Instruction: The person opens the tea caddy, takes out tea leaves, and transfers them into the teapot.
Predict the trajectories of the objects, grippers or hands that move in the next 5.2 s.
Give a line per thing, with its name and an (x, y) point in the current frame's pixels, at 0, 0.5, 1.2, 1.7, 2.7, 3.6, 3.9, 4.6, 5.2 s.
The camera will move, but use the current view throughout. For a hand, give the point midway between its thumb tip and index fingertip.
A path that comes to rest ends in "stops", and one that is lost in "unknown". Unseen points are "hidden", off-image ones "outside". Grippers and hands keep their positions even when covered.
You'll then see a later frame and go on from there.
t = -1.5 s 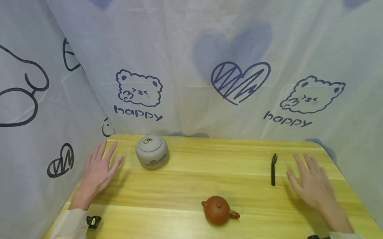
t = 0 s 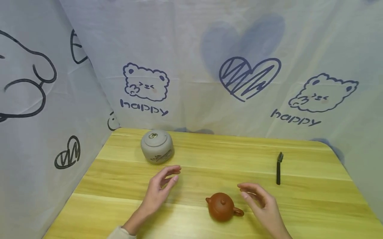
brown clay teapot: (221, 208) (221, 208) (219, 204) (216, 183) (214, 172) stops
brown teapot lid: (223, 202) (223, 202) (220, 197) (217, 176) (215, 165) (215, 162) (217, 163) (222, 171) (230, 181)
left hand: (178, 169) (200, 188) (208, 191) (205, 172) (203, 162) stops
right hand: (238, 186) (223, 192) (218, 191) (214, 172) (213, 161) (215, 158) (216, 158) (222, 166) (228, 175)

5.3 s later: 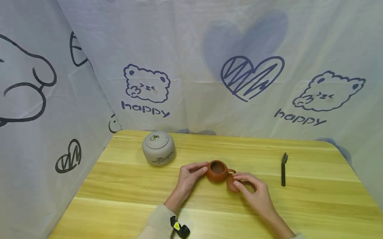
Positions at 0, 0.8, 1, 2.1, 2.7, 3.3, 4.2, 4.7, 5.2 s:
left hand: (205, 163) (205, 163) (205, 163) (205, 162) (190, 151) (165, 137) (156, 135) stops
right hand: (231, 177) (230, 181) (230, 181) (231, 177) (226, 163) (207, 152) (179, 145) (172, 145) (166, 145)

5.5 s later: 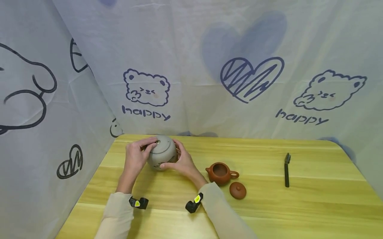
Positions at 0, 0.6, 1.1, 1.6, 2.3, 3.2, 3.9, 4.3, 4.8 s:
gray tea caddy lid: (160, 144) (162, 149) (162, 152) (160, 149) (153, 148) (134, 157) (134, 165) (136, 168) (136, 169)
left hand: (157, 140) (159, 145) (159, 148) (157, 144) (151, 143) (132, 152) (133, 159) (135, 162) (135, 163)

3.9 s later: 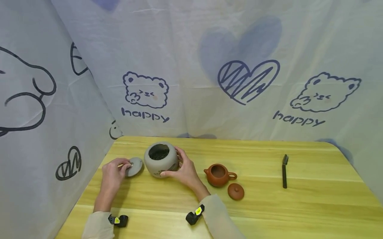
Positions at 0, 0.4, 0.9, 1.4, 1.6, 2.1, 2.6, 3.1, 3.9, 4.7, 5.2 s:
dark tea scoop: (284, 171) (284, 171) (284, 171) (284, 171) (284, 171) (284, 171) (284, 171) (284, 171) hidden (279, 167) (279, 162)
left hand: (132, 161) (134, 164) (134, 165) (141, 161) (146, 156) (152, 154) stops
right hand: (167, 157) (168, 157) (168, 156) (170, 152) (173, 148) (186, 148) (212, 153) (244, 149) (273, 157) (274, 166) (272, 160)

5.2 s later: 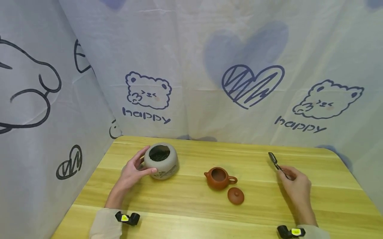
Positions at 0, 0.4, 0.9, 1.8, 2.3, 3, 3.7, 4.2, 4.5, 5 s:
dark tea scoop: (279, 167) (274, 160) (261, 157) (226, 158) (208, 157) (184, 149) (169, 147) (166, 149) (165, 149) (166, 152)
right hand: (273, 166) (271, 159) (258, 156) (233, 157) (215, 154) (192, 141) (175, 137) (168, 143) (167, 144) (168, 148)

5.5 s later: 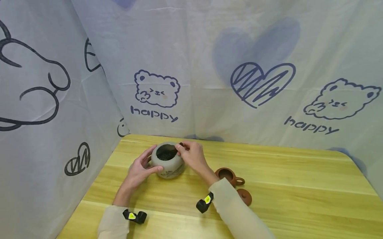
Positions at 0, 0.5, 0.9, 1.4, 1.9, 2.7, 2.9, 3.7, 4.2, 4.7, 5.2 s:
dark tea scoop: (174, 150) (175, 149) (177, 149) (178, 148) (181, 145) (192, 148) (197, 149) (219, 153) (230, 159) (239, 165) (242, 168)
right hand: (176, 146) (178, 144) (182, 142) (184, 142) (189, 139) (201, 140) (206, 142) (228, 145) (240, 152) (248, 158) (250, 161)

